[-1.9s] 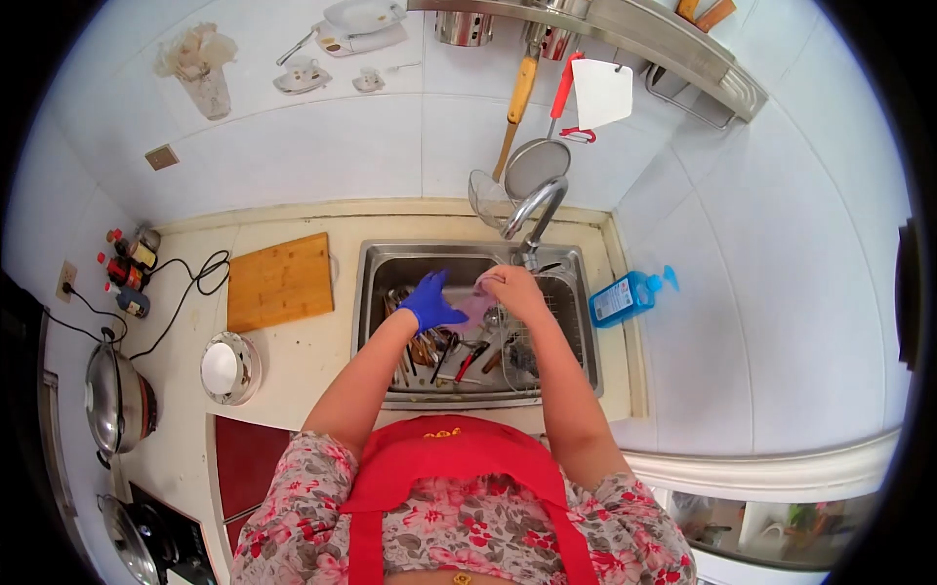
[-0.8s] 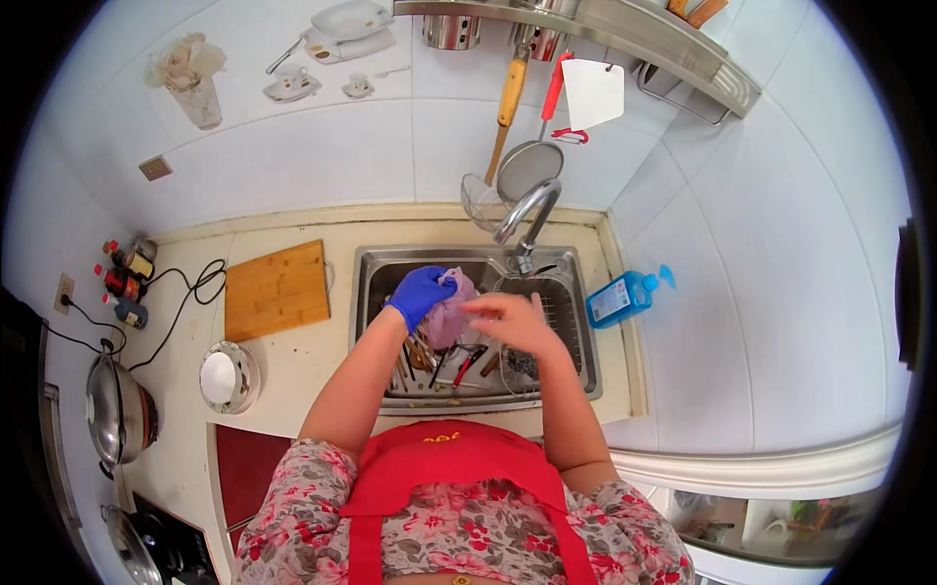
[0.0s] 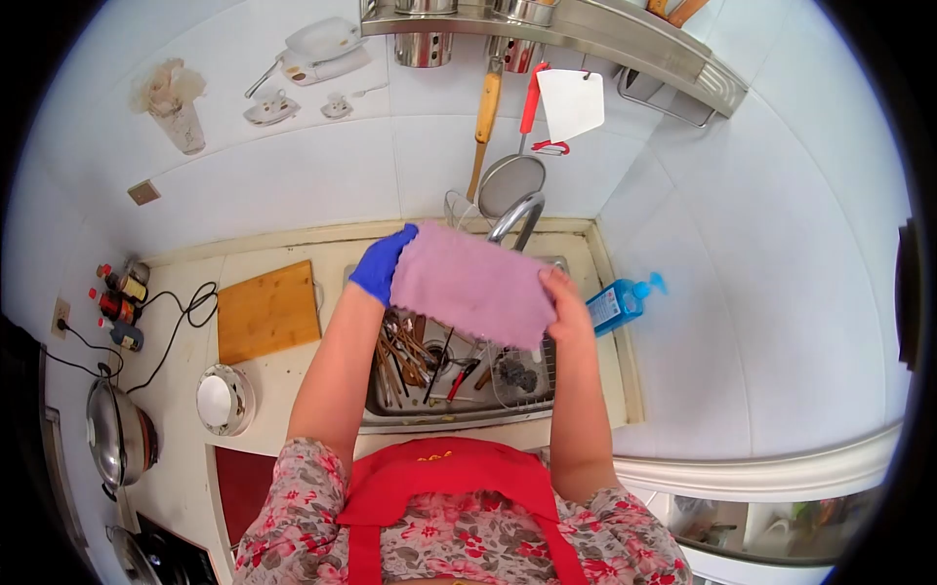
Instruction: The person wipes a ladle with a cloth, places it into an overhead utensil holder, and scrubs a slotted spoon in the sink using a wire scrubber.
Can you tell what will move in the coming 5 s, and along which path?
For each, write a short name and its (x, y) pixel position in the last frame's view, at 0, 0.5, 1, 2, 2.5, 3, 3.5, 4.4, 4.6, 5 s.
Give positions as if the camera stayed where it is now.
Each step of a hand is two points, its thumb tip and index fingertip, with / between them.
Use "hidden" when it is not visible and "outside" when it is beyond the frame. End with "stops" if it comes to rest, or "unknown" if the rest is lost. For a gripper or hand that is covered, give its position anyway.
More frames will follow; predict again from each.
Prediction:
pink cloth: (473, 285) (502, 209) stops
slotted spoon with red handle: (460, 379) (460, 379) (460, 379) (460, 379) (450, 373) (441, 361) (438, 359) (428, 356) (430, 354) (438, 359)
steel wire scrubber: (517, 376) (517, 376) (517, 376) (517, 376) (517, 376) (517, 376) (517, 376) (488, 344) (480, 336) (463, 318)
left hand: (409, 228)/(423, 230) (423, 219)/(420, 215) (419, 325)/(436, 324) (404, 375)/(412, 374) (421, 367)/(422, 369) (450, 345)/(453, 350) (452, 347)/(453, 356) (440, 323)/(441, 329) (440, 325)/(443, 329) (447, 328)/(454, 335)
right hand: (542, 272)/(535, 265) (571, 251)/(571, 249) (503, 317)/(496, 311) (441, 402)/(449, 397) (446, 385)/(439, 384) (474, 350)/(480, 344) (466, 316)/(469, 319) (510, 377)/(513, 359) (523, 379)/(524, 358) (461, 328)/(464, 310)

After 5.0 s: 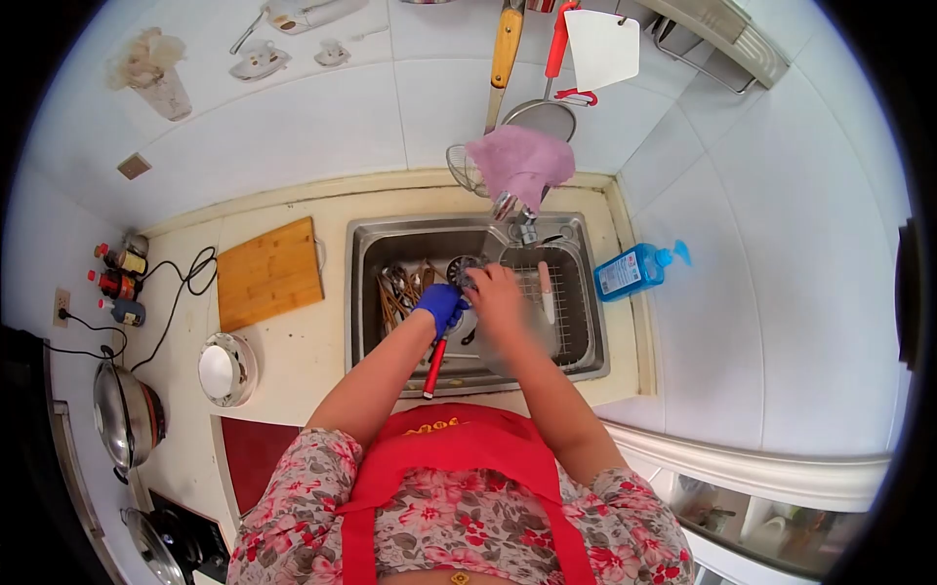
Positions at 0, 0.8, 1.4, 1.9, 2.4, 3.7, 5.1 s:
slotted spoon with red handle: (447, 323) (445, 324) (446, 325) (443, 322) (431, 323) (435, 324) (424, 327)
left hand: (457, 290)/(464, 298) (458, 303)/(458, 300) (460, 309)/(463, 307) (460, 288)/(466, 296) (442, 282)/(446, 292) (459, 304)/(461, 305) (458, 311)/(458, 314)

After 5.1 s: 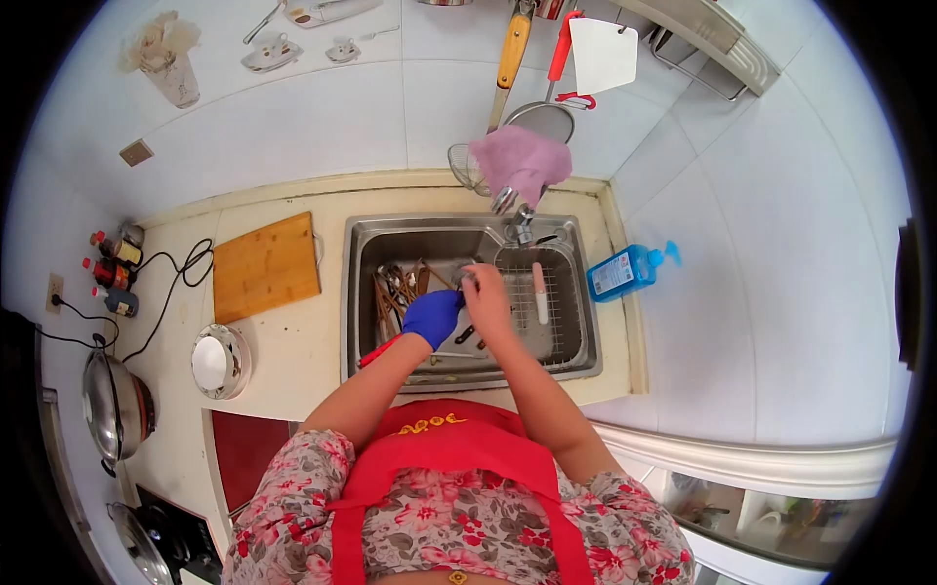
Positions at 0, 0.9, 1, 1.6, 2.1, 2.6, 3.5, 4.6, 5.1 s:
slotted spoon with red handle: (422, 320) (441, 321) (448, 320) (436, 314) stops
left hand: (457, 303)/(456, 306) (459, 285)/(463, 292) (462, 288)/(464, 293) (452, 292)/(452, 290) (448, 289)/(449, 289) (445, 295)/(447, 290) (450, 297)/(447, 296) (449, 290)/(452, 293) (445, 283)/(447, 291)
right hand: (466, 283)/(472, 269) (480, 277)/(491, 269) (472, 278)/(484, 272) (473, 277)/(476, 268) (467, 284)/(469, 278) (461, 286)/(461, 276) (465, 273)/(464, 268) (475, 288)/(472, 281) (474, 286)/(478, 267)

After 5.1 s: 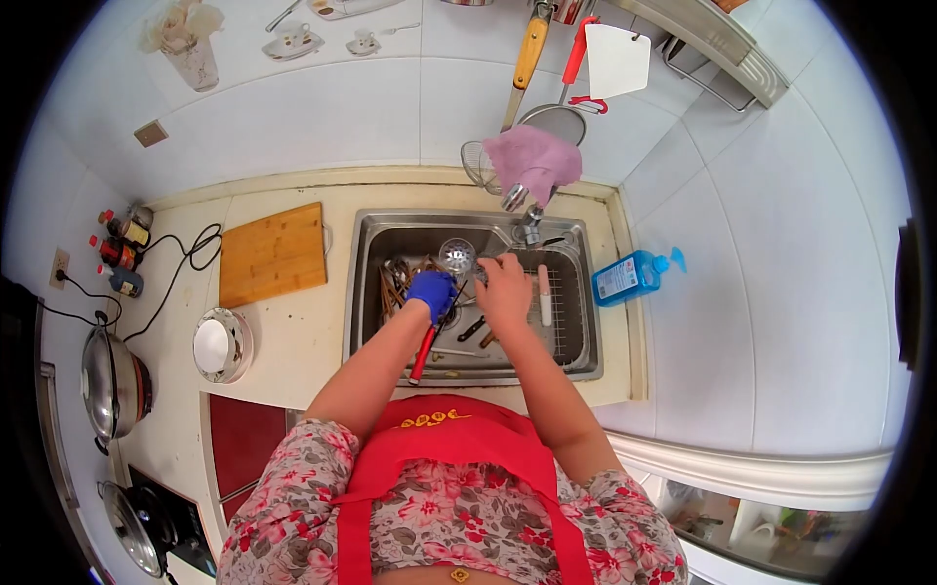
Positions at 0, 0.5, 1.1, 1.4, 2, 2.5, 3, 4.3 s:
slotted spoon with red handle: (438, 313) (440, 306) (439, 311) (437, 308) (445, 313) (430, 302) (434, 312) (452, 297)
steel wire scrubber: (482, 273) (465, 271) (471, 270) (470, 267) (495, 256) (503, 258) (464, 264) (479, 263)
left hand: (452, 278)/(454, 286) (456, 277)/(461, 282) (454, 287)/(458, 285) (455, 285)/(455, 288) (463, 276)/(472, 282) (455, 273)/(465, 275) (465, 291)/(466, 291) (464, 286)/(473, 291)
right hand: (481, 280)/(486, 262) (470, 285)/(466, 267) (471, 283)/(474, 271) (470, 279)/(472, 269) (483, 259)/(501, 249) (492, 260)/(507, 247) (460, 260)/(471, 247) (479, 274)/(485, 256)

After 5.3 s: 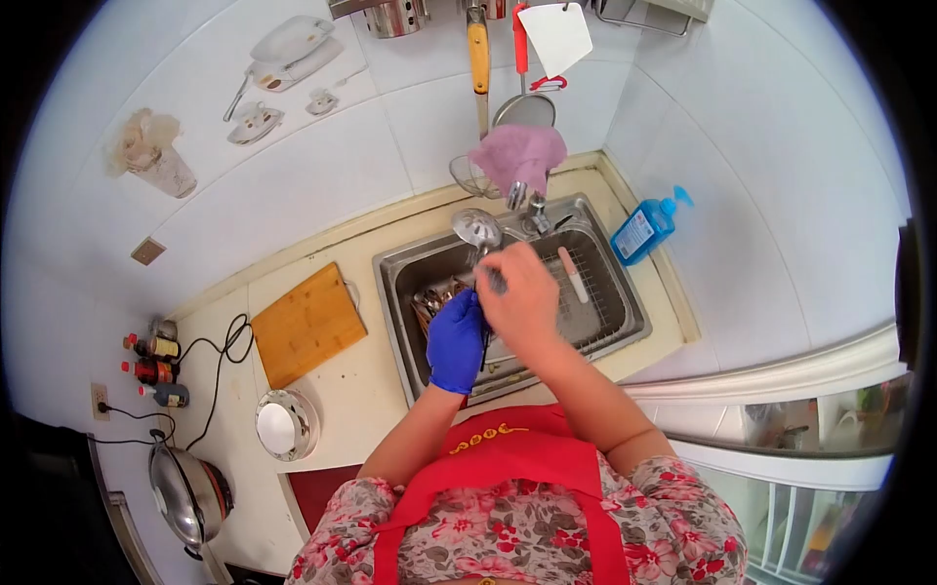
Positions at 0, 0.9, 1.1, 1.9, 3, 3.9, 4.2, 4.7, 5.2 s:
slotted spoon with red handle: (471, 304) (442, 321) (441, 324) (471, 322) (503, 298) (499, 293) (498, 292) (506, 296) (491, 307)
steel wire scrubber: (496, 278) (461, 279) (455, 286) (492, 280) (543, 249) (522, 274) (557, 256) (553, 270) (533, 267)
left hand: (479, 300)/(485, 294) (443, 316)/(458, 313) (442, 318)/(457, 317) (472, 314)/(485, 311) (509, 295)/(526, 295) (504, 294)/(515, 292) (501, 291)/(517, 294) (514, 291)/(528, 293) (499, 265)/(507, 261)
right hand: (485, 267)/(494, 261) (461, 278)/(457, 263) (457, 290)/(450, 273) (488, 289)/(481, 276) (536, 242)/(538, 232) (520, 273)/(520, 265) (544, 258)/(546, 247) (545, 230)/(540, 220) (523, 259)/(527, 242)

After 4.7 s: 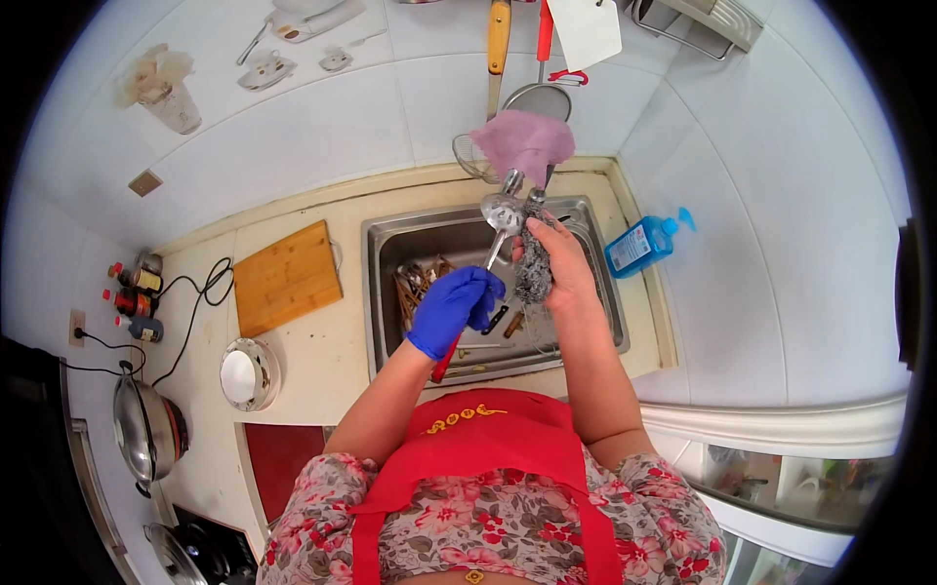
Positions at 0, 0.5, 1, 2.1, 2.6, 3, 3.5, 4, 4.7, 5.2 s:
slotted spoon with red handle: (477, 284) (460, 292) (453, 290) (455, 292) (460, 296) (451, 297) (454, 305) (436, 305) (439, 305) (446, 297)
steel wire scrubber: (533, 266) (508, 258) (531, 238) (515, 239) (521, 248) (510, 242) (506, 236) (484, 255) (475, 258) (502, 244)
left hand: (486, 280)/(501, 285) (476, 250)/(485, 248) (468, 252)/(478, 249) (473, 258)/(482, 262) (476, 266)/(487, 261) (473, 269)/(479, 262) (483, 284)/(490, 276) (477, 284)/(485, 276) (476, 295)/(485, 288) (475, 279)/(480, 274)
right hand: (531, 223)/(529, 212) (500, 248)/(506, 231) (517, 233)/(524, 225) (505, 227)/(511, 223) (527, 224)/(533, 205) (511, 249)/(518, 218) (504, 246)/(508, 222) (494, 268)/(495, 245) (492, 275)/(484, 253) (504, 263)/(506, 239)

